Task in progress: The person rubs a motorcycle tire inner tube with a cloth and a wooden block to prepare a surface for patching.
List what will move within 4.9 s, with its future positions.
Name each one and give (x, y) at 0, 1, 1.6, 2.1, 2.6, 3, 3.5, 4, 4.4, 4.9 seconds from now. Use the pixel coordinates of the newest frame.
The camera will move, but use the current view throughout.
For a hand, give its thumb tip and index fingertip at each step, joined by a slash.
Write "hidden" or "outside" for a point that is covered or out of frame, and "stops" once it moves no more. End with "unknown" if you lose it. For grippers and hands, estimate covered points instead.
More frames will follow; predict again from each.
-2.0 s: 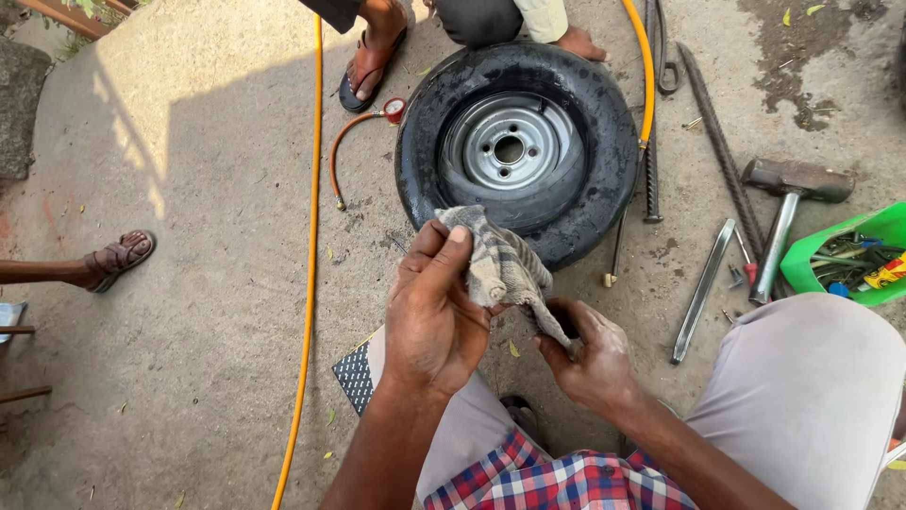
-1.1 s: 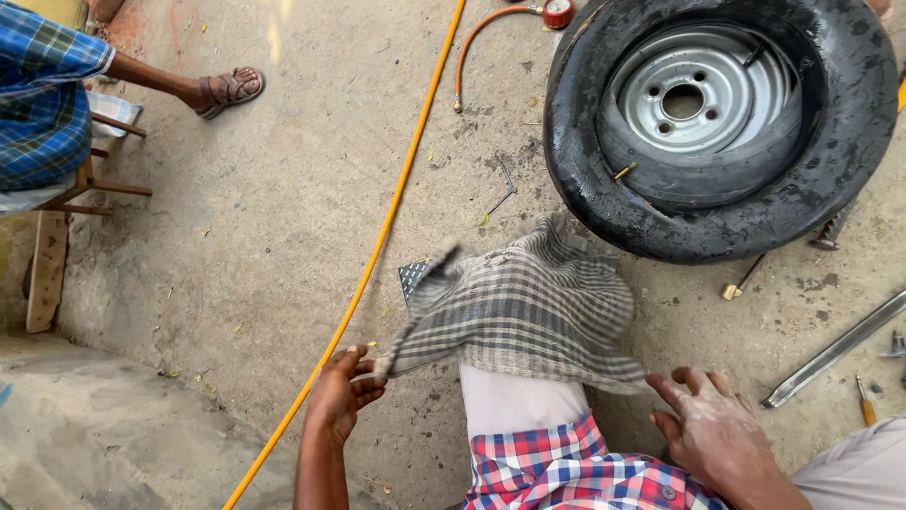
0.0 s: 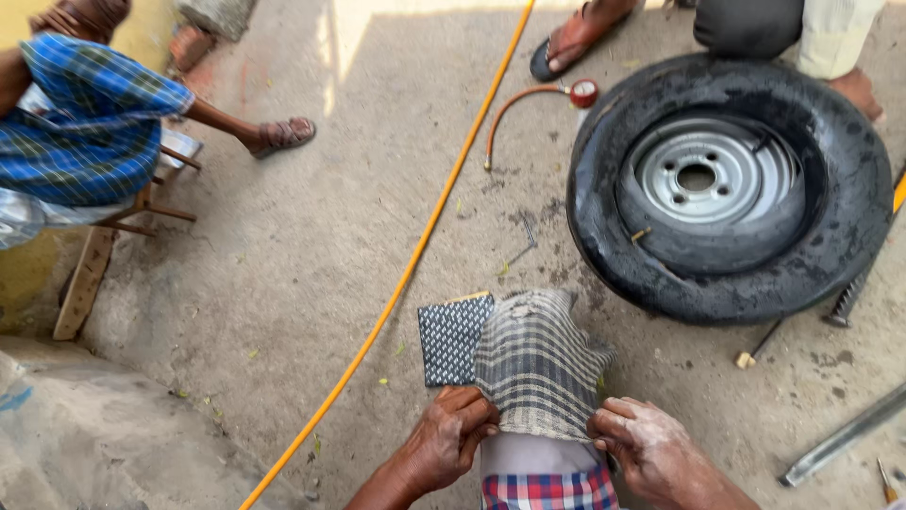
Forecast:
grey checked cloth: (538, 366) (543, 317) (543, 317) (538, 357) (530, 367) (497, 348) stops
black rubber inner tube: (701, 295) (701, 295) (701, 295) (701, 295) (701, 295) (701, 295) (701, 295) (701, 295) (683, 299) (670, 304)
left hand: (493, 436)/(489, 433) (411, 322)/(479, 322) (458, 340)/(471, 342) (474, 332)/(480, 327) (475, 347)/(481, 339) (490, 348)/(465, 317) (468, 348)/(455, 330) (462, 364)/(458, 346) (623, 228)/(602, 249) (635, 230)/(601, 245)
right hand: (604, 452)/(592, 437) (635, 292)/(527, 305) (685, 308)/(583, 315) (611, 357)/(571, 362) (549, 404)/(561, 345) (599, 378)/(555, 362) (620, 366)/(630, 353) (620, 380)/(623, 336) (708, 337)/(780, 305) (755, 312)/(817, 303)

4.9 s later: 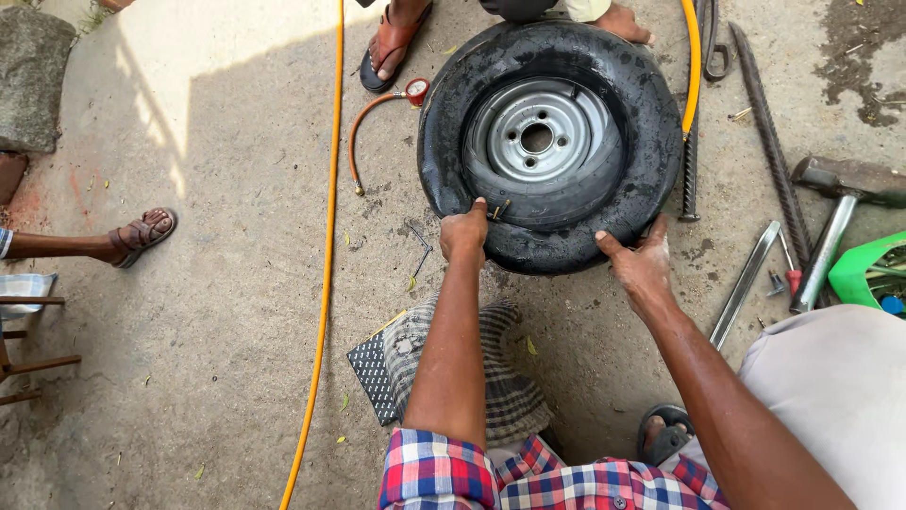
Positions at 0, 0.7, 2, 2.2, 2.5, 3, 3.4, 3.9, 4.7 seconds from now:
black rubber inner tube: (545, 248) (517, 252) (520, 217) (517, 215) (517, 211) (508, 206) (509, 194) (505, 191) (518, 206)
small wooden matchstick: (495, 213) (485, 224) (493, 186) (491, 181) (490, 177) (477, 175) (484, 170) (480, 164) (482, 184)
left hand: (483, 198)/(464, 221) (464, 225)/(481, 230) (473, 206)/(489, 208) (474, 204)/(490, 205) (477, 195)/(494, 194) (478, 196)/(497, 194) (476, 194)/(493, 192) (474, 189)/(490, 186) (474, 196)/(487, 208)
right hand: (598, 234)/(644, 205) (559, 283)/(552, 225) (570, 262)/(550, 216) (570, 260)/(551, 214) (570, 256)/(552, 207) (535, 260)/(546, 200) (551, 252)/(527, 216) (550, 249)/(525, 213) (549, 268)/(521, 232)

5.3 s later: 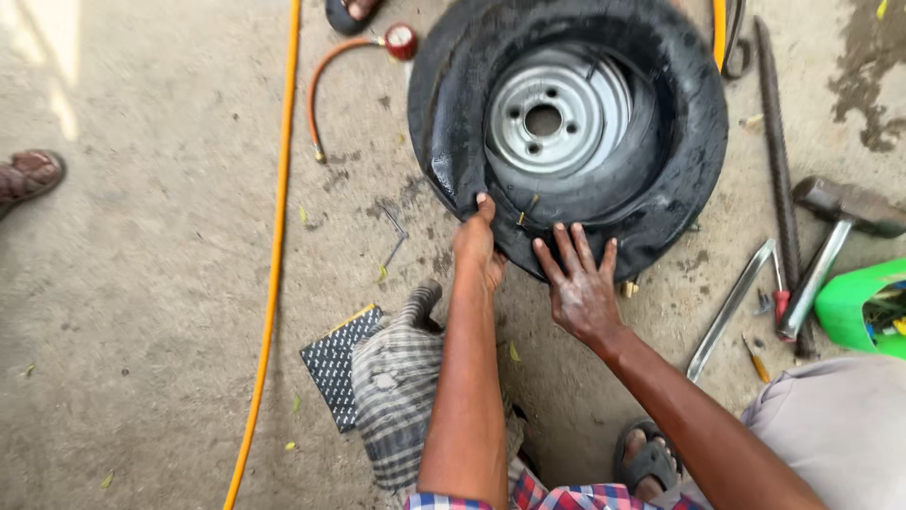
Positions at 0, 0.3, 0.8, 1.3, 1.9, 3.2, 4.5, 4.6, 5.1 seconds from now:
grey checked cloth: (399, 390) (399, 390) (399, 390) (399, 390) (399, 390) (399, 390) (399, 390) (399, 390) (574, 482)
black rubber inner tube: (545, 234) (541, 251) (483, 407) (490, 415) (493, 408) (507, 382) (513, 394) stops
small wooden matchstick: (521, 218) (520, 217) (485, 304) (447, 398) (437, 388) hidden (447, 366) stops
left hand: (483, 181)/(498, 189) (460, 206)/(490, 206) (393, 385)/(430, 370) (415, 387)/(408, 372) (426, 403)/(421, 419) (476, 418)/(416, 412) (492, 417)/(394, 366) stops
right hand: (563, 273)/(540, 232) (593, 302)/(569, 272) (559, 443)/(518, 418) (536, 433)/(522, 389) (505, 394)/(510, 344) (500, 321)/(504, 307) (600, 448)/(596, 437) (595, 443)/(594, 390) (688, 499)/(657, 464)

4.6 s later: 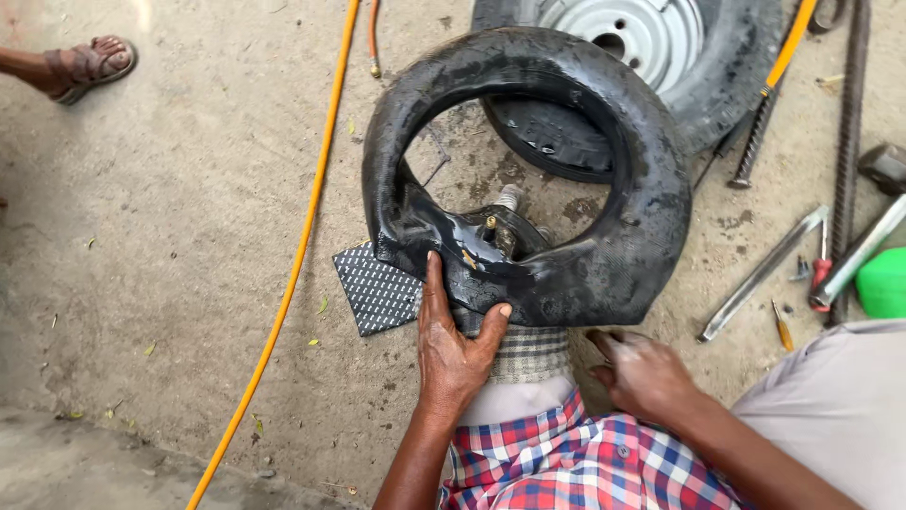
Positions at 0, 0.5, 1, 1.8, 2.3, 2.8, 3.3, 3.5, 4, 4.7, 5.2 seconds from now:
grey checked cloth: (531, 354) (564, 387) (514, 352) (528, 301) (470, 318) (522, 291) (519, 289) (516, 290) (509, 290) (492, 287) (475, 274)
black rubber inner tube: (527, 286) (533, 286) (529, 278) (479, 261) (483, 257) (470, 260) (480, 277) (477, 278) (459, 257) (459, 243) (435, 241)
left hand: (510, 306)/(431, 254) (506, 304)/(430, 251) (509, 302)/(436, 246) (499, 314)/(433, 245) (507, 314)/(434, 246) (465, 280)/(437, 223) (468, 250)/(473, 253) (465, 250)/(472, 253) (407, 314)/(401, 301) (427, 255)/(441, 269) (442, 266)/(447, 295)
right hand: (597, 372)/(601, 326) (681, 416)/(656, 384) (650, 274)/(632, 241) (512, 281)/(497, 239) (528, 289)/(501, 261) (522, 293)/(502, 265) (520, 289)/(498, 259) (520, 288)/(497, 258) (515, 291)/(484, 253) (513, 310)/(491, 263) (473, 299)/(469, 226)

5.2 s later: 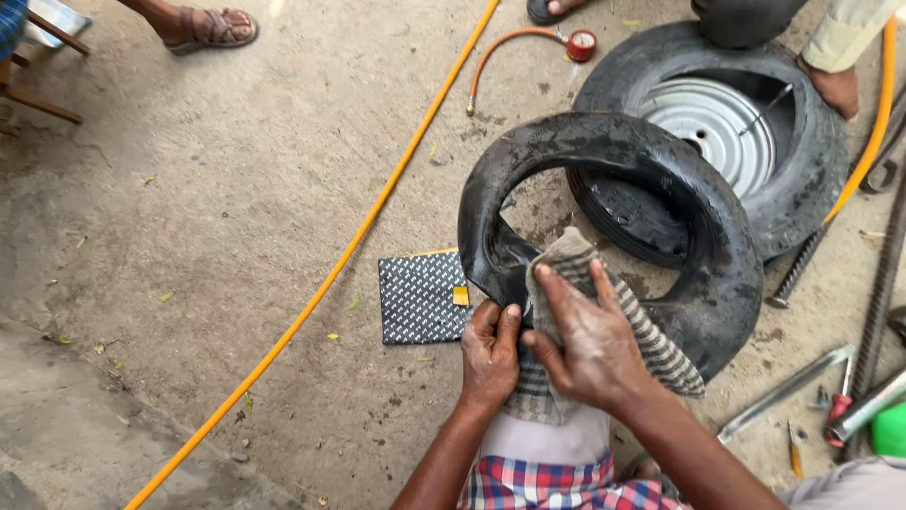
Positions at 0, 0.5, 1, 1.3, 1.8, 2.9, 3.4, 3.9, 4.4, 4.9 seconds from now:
grey checked cloth: (609, 312) (614, 349) (599, 318) (583, 318) (572, 372) (582, 371) (585, 306) (569, 375) (555, 302) (571, 374)
black rubber inner tube: (512, 280) (545, 293) (500, 270) (496, 267) (559, 306) (562, 313) (510, 278) (564, 311) (489, 271) (560, 311)
left hand: (513, 305)/(509, 334) (510, 298)/(514, 326) (509, 297)/(511, 325) (497, 296)/(508, 307) (502, 293)/(505, 320) stops
right hand: (542, 344)/(556, 274) (558, 379)/(559, 324) (534, 325)/(532, 288) (526, 340)/(519, 285) (618, 387)/(614, 348) (612, 374)/(624, 345) (518, 350)/(538, 291) (610, 380)/(616, 356) (529, 349)/(516, 295) (616, 367)/(625, 327)

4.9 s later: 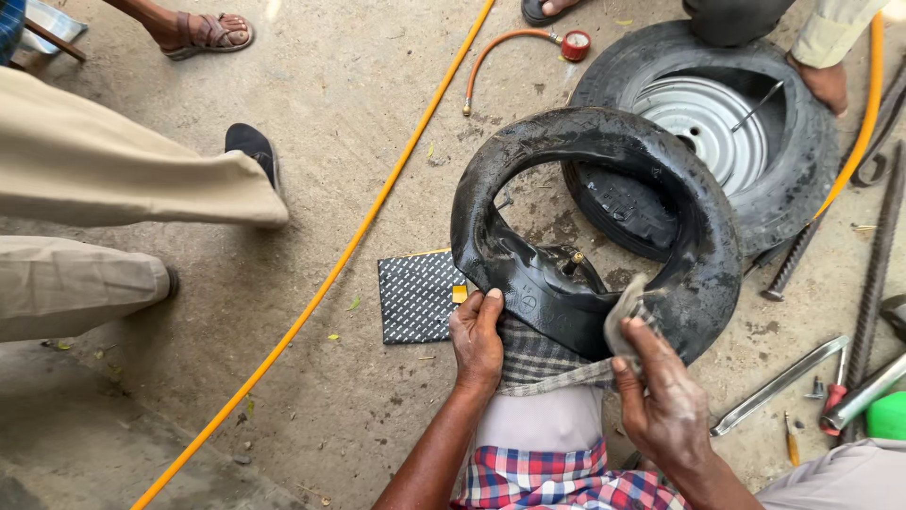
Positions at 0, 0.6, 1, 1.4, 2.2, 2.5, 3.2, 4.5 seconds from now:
grey checked cloth: (566, 366) (570, 324) (559, 336) (549, 333) (575, 352) (545, 345) (554, 366) (538, 354)
black rubber inner tube: (555, 305) (530, 283) (531, 288) (521, 278) (555, 296) (527, 289) (558, 303) (525, 291)
right hand: (610, 358)/(618, 318) (584, 337)/(599, 295) (592, 301)/(584, 284) (557, 331)/(558, 290) (610, 344)/(620, 321) (568, 307)/(558, 279) (625, 355)/(617, 312) (576, 306)/(562, 272)

